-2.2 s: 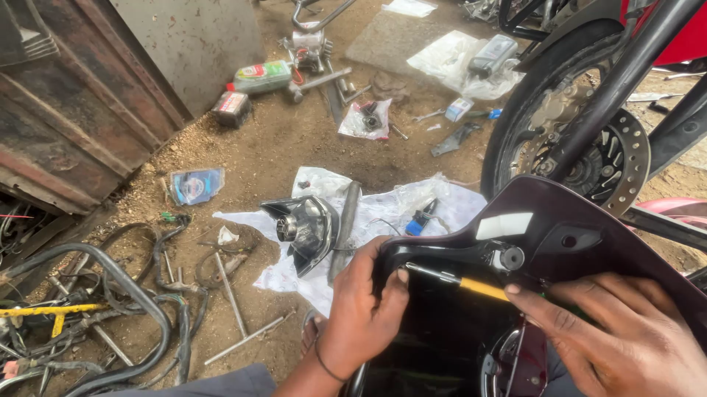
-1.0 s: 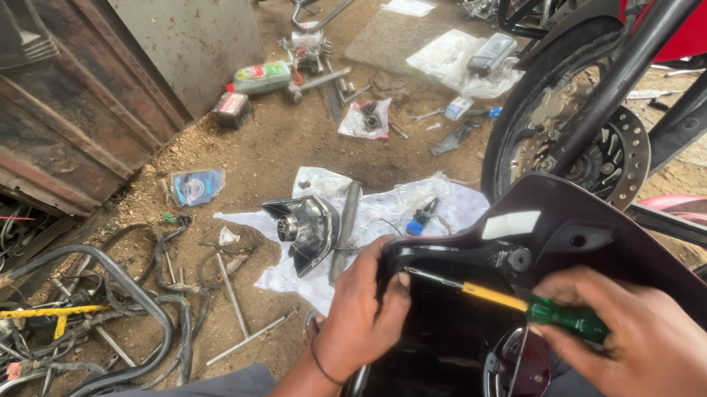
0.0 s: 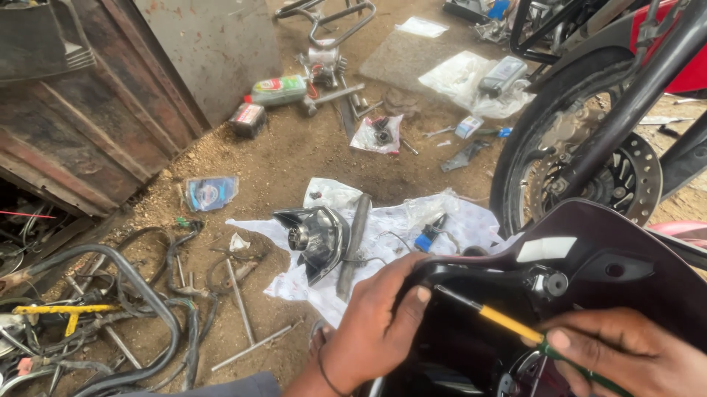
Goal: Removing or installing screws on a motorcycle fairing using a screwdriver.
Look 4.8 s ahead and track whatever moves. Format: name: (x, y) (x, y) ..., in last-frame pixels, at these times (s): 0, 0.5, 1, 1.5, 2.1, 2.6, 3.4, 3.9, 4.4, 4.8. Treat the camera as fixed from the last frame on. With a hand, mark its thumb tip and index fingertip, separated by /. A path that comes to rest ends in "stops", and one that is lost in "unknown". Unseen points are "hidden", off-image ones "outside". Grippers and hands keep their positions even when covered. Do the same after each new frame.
yellow and green screwdriver: (528, 333) (525, 327) (530, 322) (514, 324) (510, 321) (510, 325) (516, 316) (512, 314) (509, 327) (513, 320)
red motorcycle fairing with black visor: (558, 329) (552, 326) (551, 329) (541, 326) (542, 327) (538, 326) stops
left hand: (425, 291)/(427, 257) (421, 289)/(424, 254) (423, 288)/(427, 257) (417, 281)/(421, 248) (408, 285)/(423, 245) (410, 279)/(418, 247) (411, 280)/(420, 249) (413, 279)/(422, 250) (414, 279)/(424, 250) (413, 276)/(423, 244)
right hand: (555, 334)/(549, 347) (560, 341)/(548, 334) (550, 354)/(563, 320) (521, 346)/(525, 326) (537, 353)/(546, 312) (530, 354)/(552, 322) (543, 342)/(554, 318) (536, 340)/(557, 314) (530, 347)/(529, 332) (534, 355)/(550, 322)

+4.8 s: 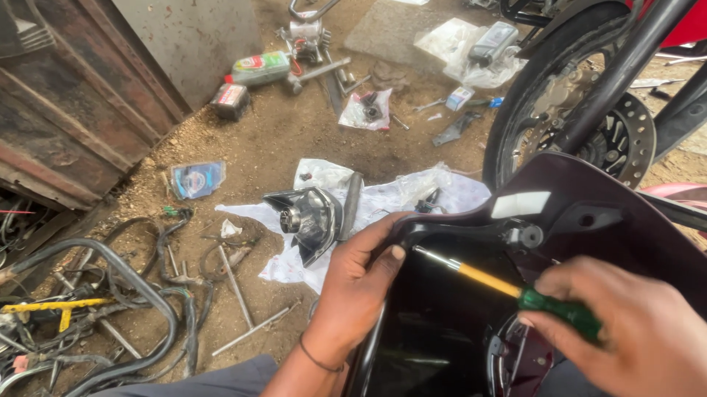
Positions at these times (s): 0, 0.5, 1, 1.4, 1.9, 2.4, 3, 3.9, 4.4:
yellow and green screwdriver: (508, 289) (508, 299) (512, 290) (509, 300) (515, 294) (509, 297) (486, 285) (491, 288) (502, 288)
left hand: (406, 249)/(417, 216) (410, 248)/(418, 216) (408, 250)/(417, 218) (410, 250)/(417, 218) (421, 252)/(420, 218) (411, 257)/(408, 223) (399, 255)/(386, 221) (404, 259)/(381, 223) (409, 268)/(406, 215)
right hand: (530, 322)/(546, 289) (525, 302)/(523, 300) (533, 321)/(534, 292) (534, 317)/(533, 302) (535, 322)/(537, 291) (526, 307)/(533, 307) (510, 303)/(501, 283) (520, 312)/(511, 282) (528, 318)/(533, 292)

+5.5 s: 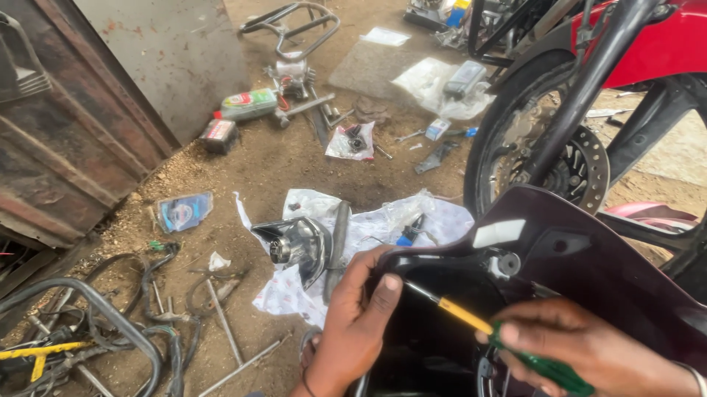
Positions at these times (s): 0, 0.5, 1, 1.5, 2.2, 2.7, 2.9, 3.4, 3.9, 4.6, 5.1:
yellow and green screwdriver: (486, 329) (472, 309) (463, 294) (457, 292) (458, 291) (466, 313) (467, 308) (464, 323) (493, 320) (520, 242) (476, 237)
red motorcycle fairing with black visor: (519, 322) (511, 325) (508, 328) (507, 331) (509, 329) (514, 333) (516, 336) (515, 344) (507, 333) (486, 330) (476, 333)
left hand: (397, 279)/(400, 254) (404, 266)/(397, 247) (407, 255)/(389, 253) (405, 253)/(391, 256) (406, 253)/(388, 256) (417, 273)/(419, 273) (384, 259)/(407, 260) (392, 282)/(417, 277) (398, 272)/(402, 252) (444, 253)/(405, 253) (420, 251)/(398, 255)
right hand: (502, 334)/(497, 350) (494, 322)/(478, 310) (484, 315)/(477, 290) (467, 306)/(458, 277) (473, 311)/(472, 283) (480, 334)/(484, 318) (485, 330)/(480, 302) (477, 316)/(460, 320) (508, 343)/(503, 313) (528, 265)/(543, 241) (510, 257)/(508, 241)

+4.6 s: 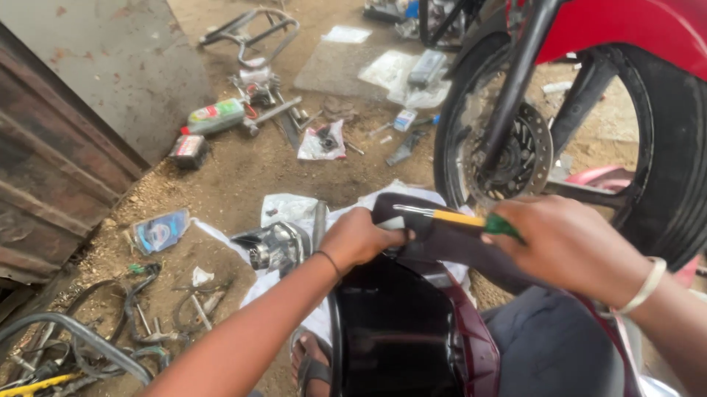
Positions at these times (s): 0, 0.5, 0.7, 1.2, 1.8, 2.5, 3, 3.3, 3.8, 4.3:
yellow and green screwdriver: (475, 222) (437, 221) (403, 211) (373, 246) (361, 260) (366, 326) (374, 325) (380, 329) (380, 340) (374, 351)
red motorcycle fairing with black visor: (458, 309) (450, 313) (441, 316) (429, 339) (404, 350) (409, 326) (421, 314) (420, 309) (414, 305) (421, 313)
left hand: (412, 240)/(377, 244) (390, 241)/(371, 247) (361, 240)/(316, 218) (328, 290)/(314, 314) (306, 364)/(307, 354) (308, 346)/(311, 330) (312, 339)/(316, 316) (310, 320)/(308, 331) (312, 301)/(321, 304) (310, 310)/(317, 308)
right hand: (484, 242)/(497, 218) (469, 236)/(466, 221) (426, 220)/(428, 213) (385, 258)/(390, 245) (384, 267)/(364, 249) (387, 335)/(379, 319) (398, 343)/(381, 319) (396, 346)/(382, 331) (408, 373)/(382, 334) (399, 385)/(381, 344)

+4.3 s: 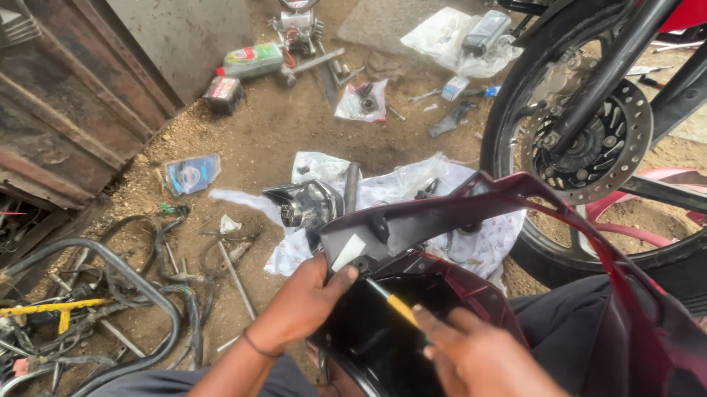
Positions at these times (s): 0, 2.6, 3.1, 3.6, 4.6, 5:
yellow and green screwdriver: (413, 319) (414, 212) (394, 208) (388, 229) (361, 326) (363, 333)
red motorcycle fairing with black visor: (477, 289) hidden hidden (398, 242) (438, 283) (438, 285)
right hand: (438, 356)/(421, 313) (412, 221)/(412, 218) (395, 209)/(393, 208) (435, 228)/(433, 226) (348, 338)/(345, 338) (348, 343)/(346, 343)

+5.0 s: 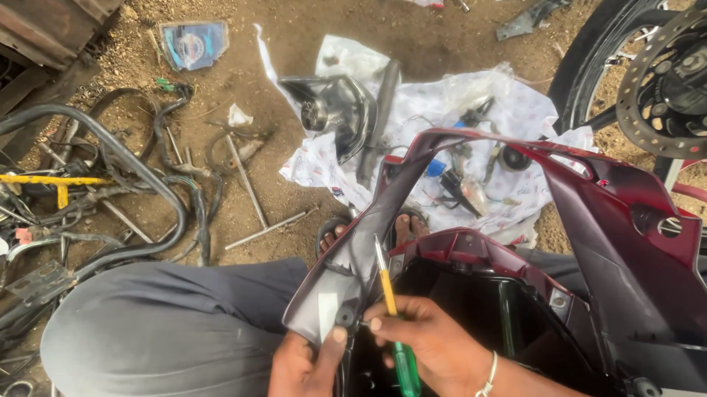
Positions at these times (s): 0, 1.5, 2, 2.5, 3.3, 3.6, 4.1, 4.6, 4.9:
yellow and green screwdriver: (392, 314) (534, 291) (489, 291) (456, 321) (402, 327) (401, 327) (398, 335) (410, 340) (411, 347)
red motorcycle fairing with black visor: (492, 270) hidden hidden (499, 259) (489, 263) (484, 264) (474, 267) stops
small metal screw: (363, 323) hidden hidden hidden (368, 340) (365, 342) (362, 349) stops
right hand: (375, 326)/(371, 321) (510, 305)/(511, 288) (483, 289)/(491, 280) (432, 328)/(430, 319) (381, 344)/(377, 337) (376, 348)/(378, 347) (373, 351)/(368, 350) (374, 357)/(369, 352) (375, 357)/(370, 346)

